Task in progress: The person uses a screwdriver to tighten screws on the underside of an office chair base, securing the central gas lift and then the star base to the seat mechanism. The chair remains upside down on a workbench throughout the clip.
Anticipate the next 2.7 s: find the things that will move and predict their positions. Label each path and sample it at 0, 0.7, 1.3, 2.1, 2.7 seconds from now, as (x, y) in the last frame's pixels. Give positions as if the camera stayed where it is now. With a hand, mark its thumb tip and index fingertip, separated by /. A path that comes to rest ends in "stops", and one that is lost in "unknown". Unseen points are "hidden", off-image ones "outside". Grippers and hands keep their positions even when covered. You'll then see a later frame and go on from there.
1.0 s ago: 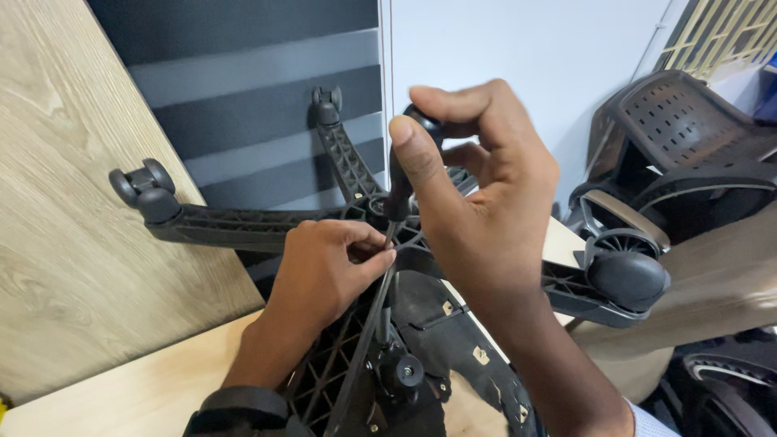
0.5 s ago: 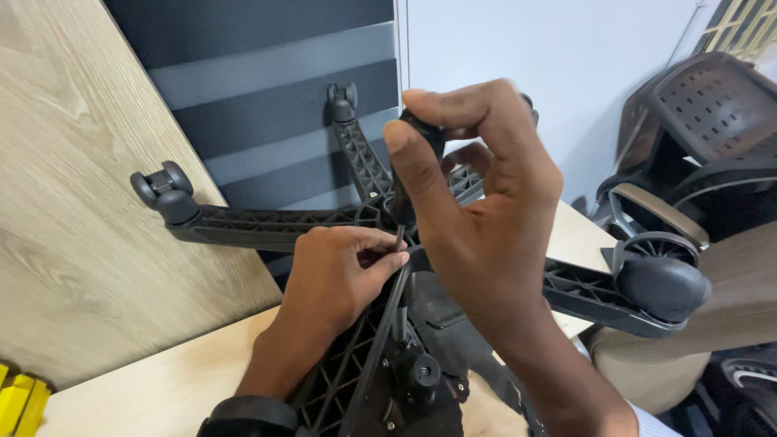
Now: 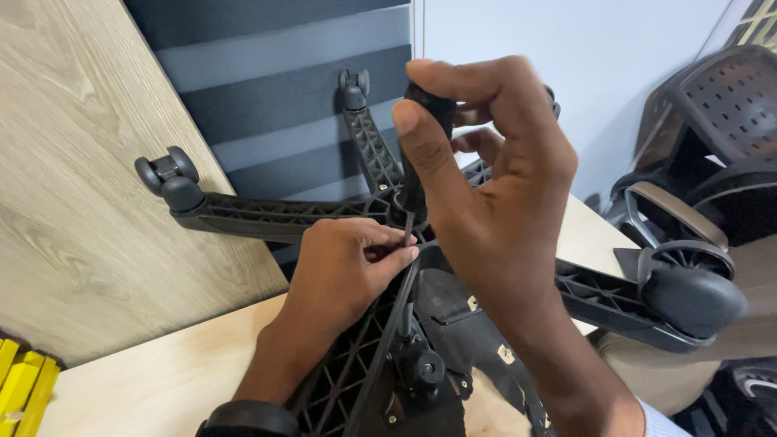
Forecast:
black-handled screwdriver: (415, 180) (404, 176) (403, 176) (427, 184) (436, 177)
left hand: (414, 254)/(408, 236) (411, 251)/(411, 229) (414, 254)/(412, 235) (420, 259)/(419, 237) (427, 257)/(426, 233)
right hand: (406, 112)/(418, 86) (388, 100)/(402, 92) (394, 102)/(404, 83) (412, 102)/(434, 75) (431, 103)/(452, 67)

